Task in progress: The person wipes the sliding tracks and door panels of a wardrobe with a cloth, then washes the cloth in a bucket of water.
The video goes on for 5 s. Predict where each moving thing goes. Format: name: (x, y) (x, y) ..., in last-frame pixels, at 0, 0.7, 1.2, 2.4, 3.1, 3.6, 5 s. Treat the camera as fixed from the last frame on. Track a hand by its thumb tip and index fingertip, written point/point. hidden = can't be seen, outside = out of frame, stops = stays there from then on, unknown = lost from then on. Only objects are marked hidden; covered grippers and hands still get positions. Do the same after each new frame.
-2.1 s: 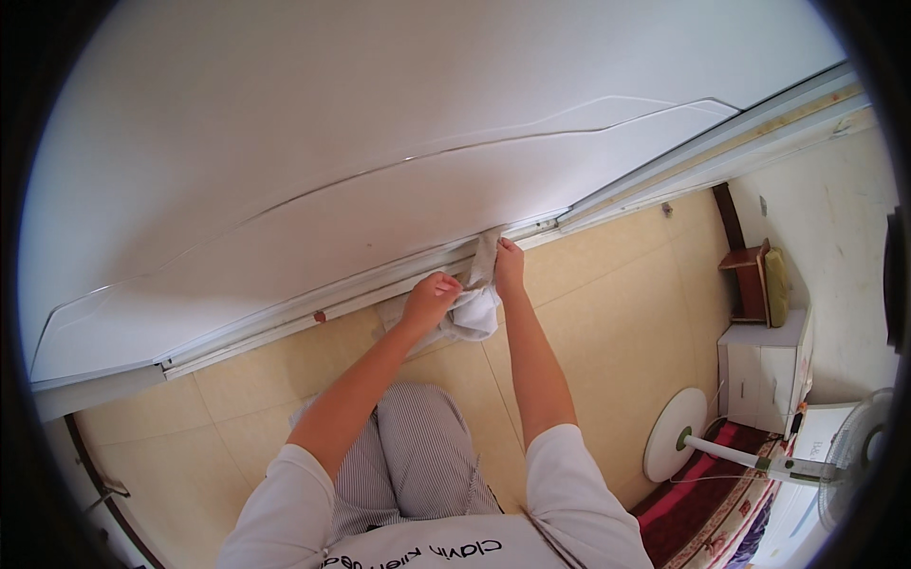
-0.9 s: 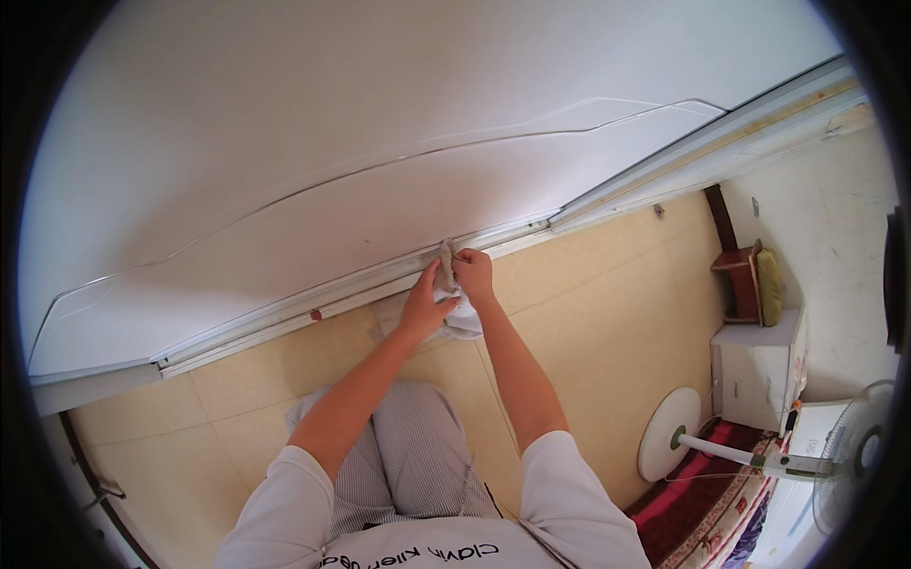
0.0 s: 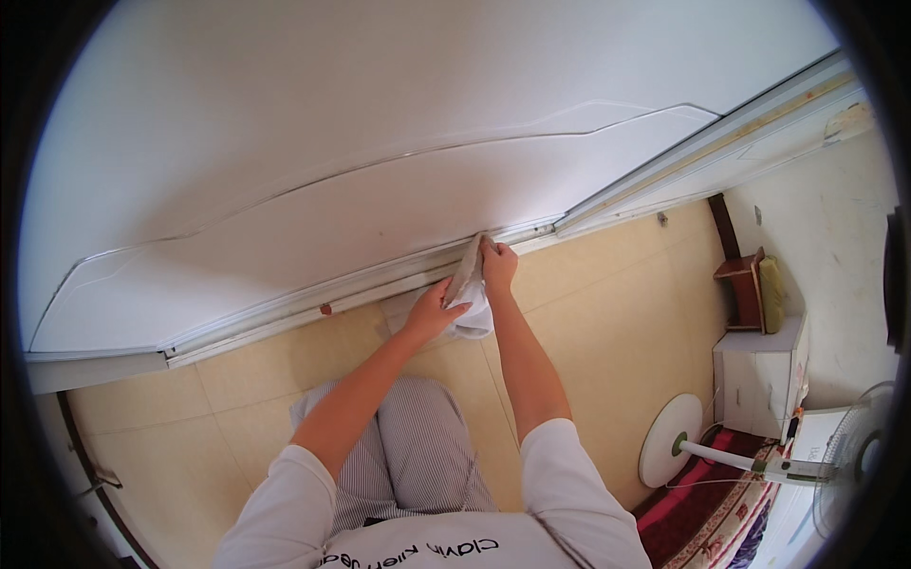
light grey cleaning cloth: (467, 289) (357, 336) (345, 307) (335, 301) (331, 302) (318, 296) (327, 311)
left hand: (468, 307)/(460, 284) (322, 317)/(328, 315) (326, 276)/(321, 282) (318, 277)/(313, 281) (314, 269)/(307, 273) (303, 263)/(294, 271) (315, 283)/(312, 289)
right hand: (480, 245)/(481, 257) (374, 317)/(379, 317) (349, 271)/(358, 283) (336, 273)/(344, 284) (332, 268)/(345, 282) (326, 262)/(336, 279) (329, 279)/(345, 293)

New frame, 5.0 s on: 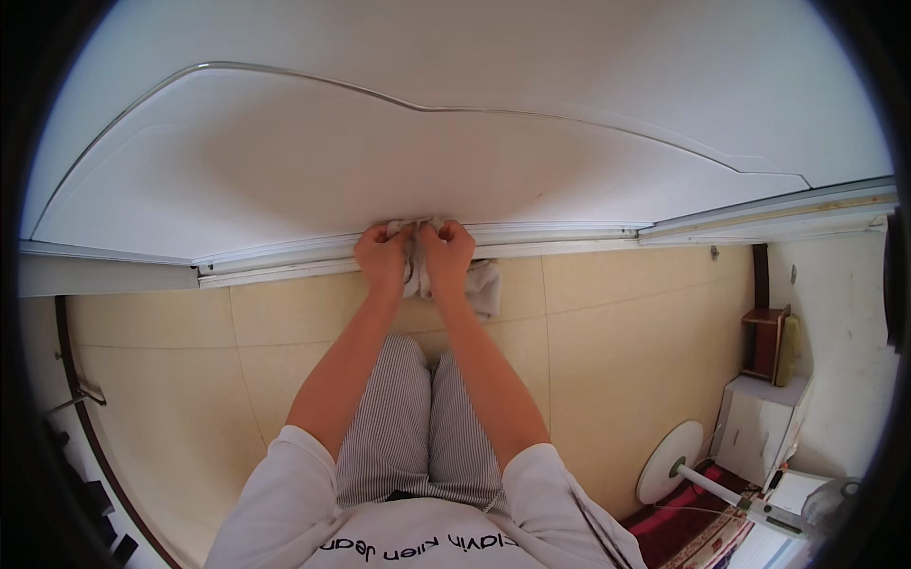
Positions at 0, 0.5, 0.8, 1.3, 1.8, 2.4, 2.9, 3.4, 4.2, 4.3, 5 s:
light grey cleaning cloth: (416, 259) (424, 258) (427, 258) (423, 260) (424, 258) (420, 256) (399, 259) (380, 257) (391, 255) (401, 255) (472, 252)
left hand: (409, 226)/(402, 232) (418, 228)/(409, 233) (420, 227)/(412, 233) (418, 225)/(410, 231) (420, 227)/(411, 234) (415, 229)/(403, 235) (391, 229)/(379, 235) (374, 234)/(364, 241) (383, 229)/(373, 234) (395, 227)/(385, 232) (467, 214)/(455, 217)
right hand: (428, 225)/(441, 244) (436, 228)/(446, 246) (439, 229)/(448, 246) (436, 228)/(445, 245) (438, 229)/(445, 248) (433, 227)/(440, 244) (406, 227)/(414, 244) (388, 234)/(396, 248) (402, 231)/(409, 246) (416, 228)/(423, 244) (488, 214)/(497, 235)

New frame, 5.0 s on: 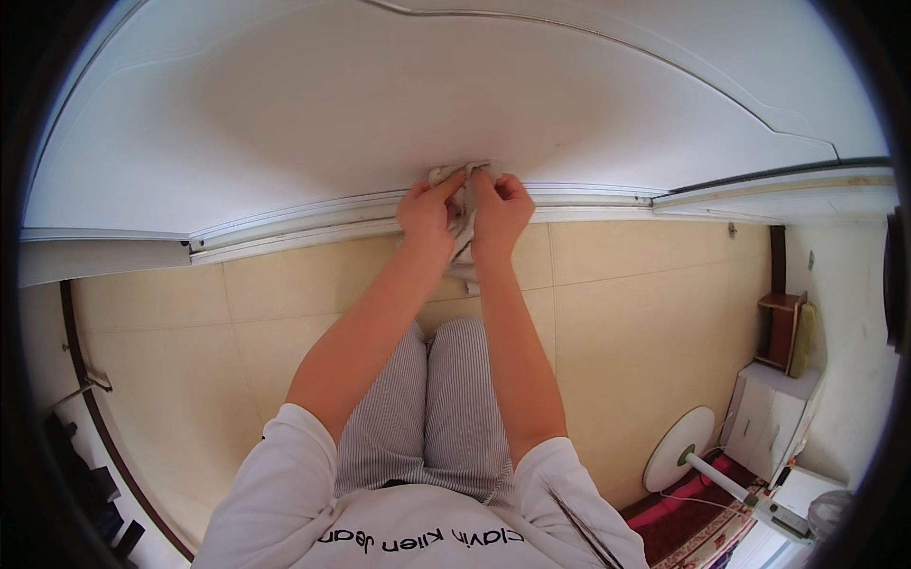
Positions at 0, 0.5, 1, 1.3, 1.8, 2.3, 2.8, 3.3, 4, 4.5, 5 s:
light grey cleaning cloth: (464, 213) (481, 212) (493, 207) (489, 206) (482, 218) (483, 209) (479, 207) (470, 213) (534, 211) (554, 202) (547, 210)
left hand: (458, 172)/(445, 176) (480, 168)/(462, 174) (487, 164)/(463, 168) (482, 169)/(462, 171) (478, 174)/(459, 177) (481, 170)/(461, 171) (473, 157)/(453, 165) (463, 164)/(447, 170) (538, 154)/(518, 159) (553, 150)/(533, 154) (556, 156)/(536, 156)
right hand: (482, 171)/(492, 194) (499, 168)/(509, 190) (510, 161)/(521, 186) (505, 166)/(517, 191) (500, 175)/(510, 198) (501, 171)/(510, 195) (497, 159)/(507, 185) (488, 165)/(498, 187) (560, 160)/(567, 181) (580, 154)/(584, 177) (572, 162)/(578, 181)

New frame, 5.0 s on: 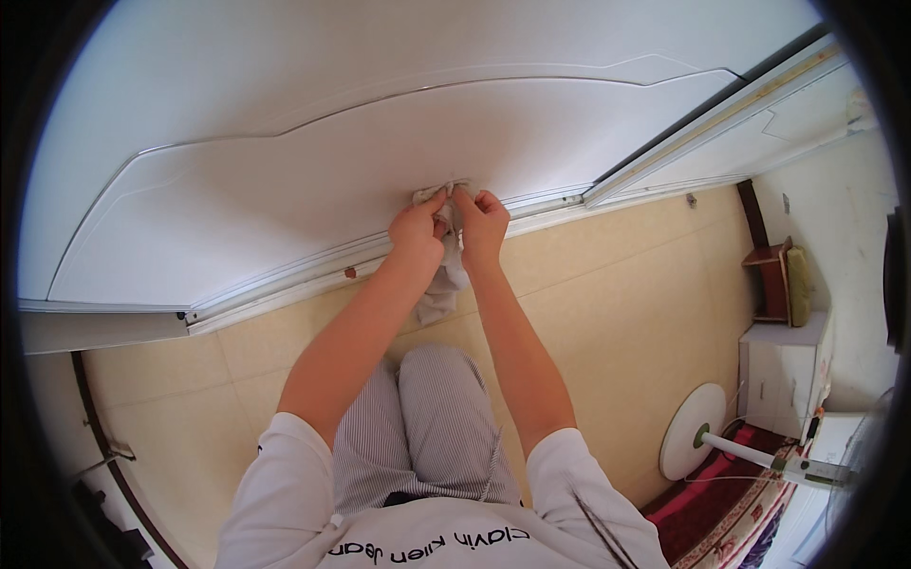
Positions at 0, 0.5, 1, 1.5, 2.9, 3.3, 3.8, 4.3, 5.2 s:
light grey cleaning cloth: (448, 238) (451, 223) (448, 236) (445, 215) (444, 212) (447, 212) (441, 198) (433, 237) (347, 364)
left hand: (445, 188)/(430, 193) (448, 185)/(435, 187) (441, 191)/(431, 195) (440, 183)/(429, 186) (438, 181)/(429, 185) (439, 192)/(431, 193) (434, 182)/(425, 191) (424, 203)/(420, 208) (267, 331)/(276, 300)
right hand: (460, 189)/(468, 204) (465, 180)/(475, 200) (462, 186)/(466, 203) (459, 183)/(465, 197) (458, 188)/(464, 206) (458, 189)/(463, 208) (456, 184)/(462, 207) (453, 216)/(458, 237) (383, 368)/(387, 359)

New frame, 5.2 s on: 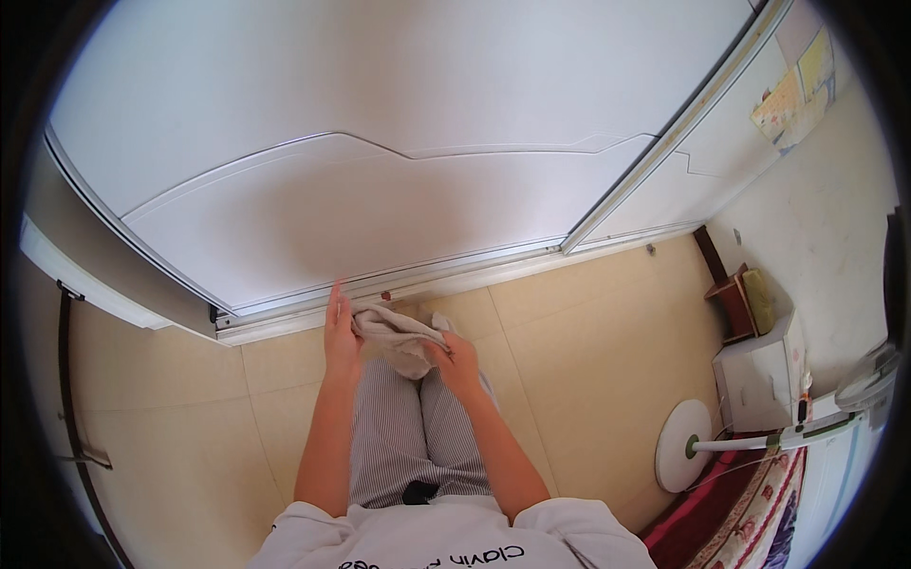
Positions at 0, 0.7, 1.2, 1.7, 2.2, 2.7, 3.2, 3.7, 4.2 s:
light grey cleaning cloth: (401, 336) (410, 338) (416, 306) (389, 306) (397, 306) (408, 301) (400, 301) (392, 298) (386, 296)
left hand: (349, 296)/(350, 283) (408, 344)/(408, 336) (354, 291)/(352, 292) (359, 295)/(355, 292) stops
right hand: (428, 344)/(429, 340) (421, 366)/(450, 323) (427, 271)/(435, 271) (401, 271)/(412, 264) (406, 271)/(412, 270) (407, 272)/(421, 269) (396, 276)/(409, 274) (387, 277)/(401, 275) (388, 279)/(399, 274)

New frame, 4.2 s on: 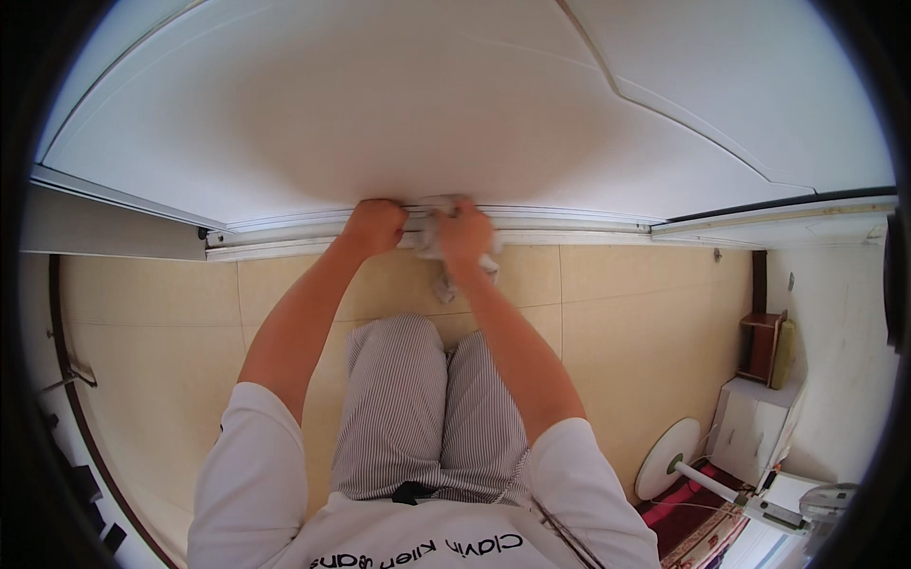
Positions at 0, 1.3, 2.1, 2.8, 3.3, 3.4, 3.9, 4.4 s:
light grey cleaning cloth: (440, 238) (490, 252) (439, 251) (447, 244) (547, 232) (536, 225) (511, 217) (473, 211)
left hand: (395, 232)/(393, 230) (376, 233)/(373, 231) (350, 238)/(342, 233) (356, 239)/(347, 234) (455, 239)/(475, 227) (438, 236)/(464, 225) (438, 240)/(454, 233) (428, 246)/(443, 235)
right hand: (447, 215)/(464, 212) (519, 211)/(535, 223) (459, 209)/(478, 216) (458, 205)/(473, 214) (591, 205)/(587, 207) (564, 202)/(567, 205) (536, 202)/(533, 213) (460, 198)/(470, 206)

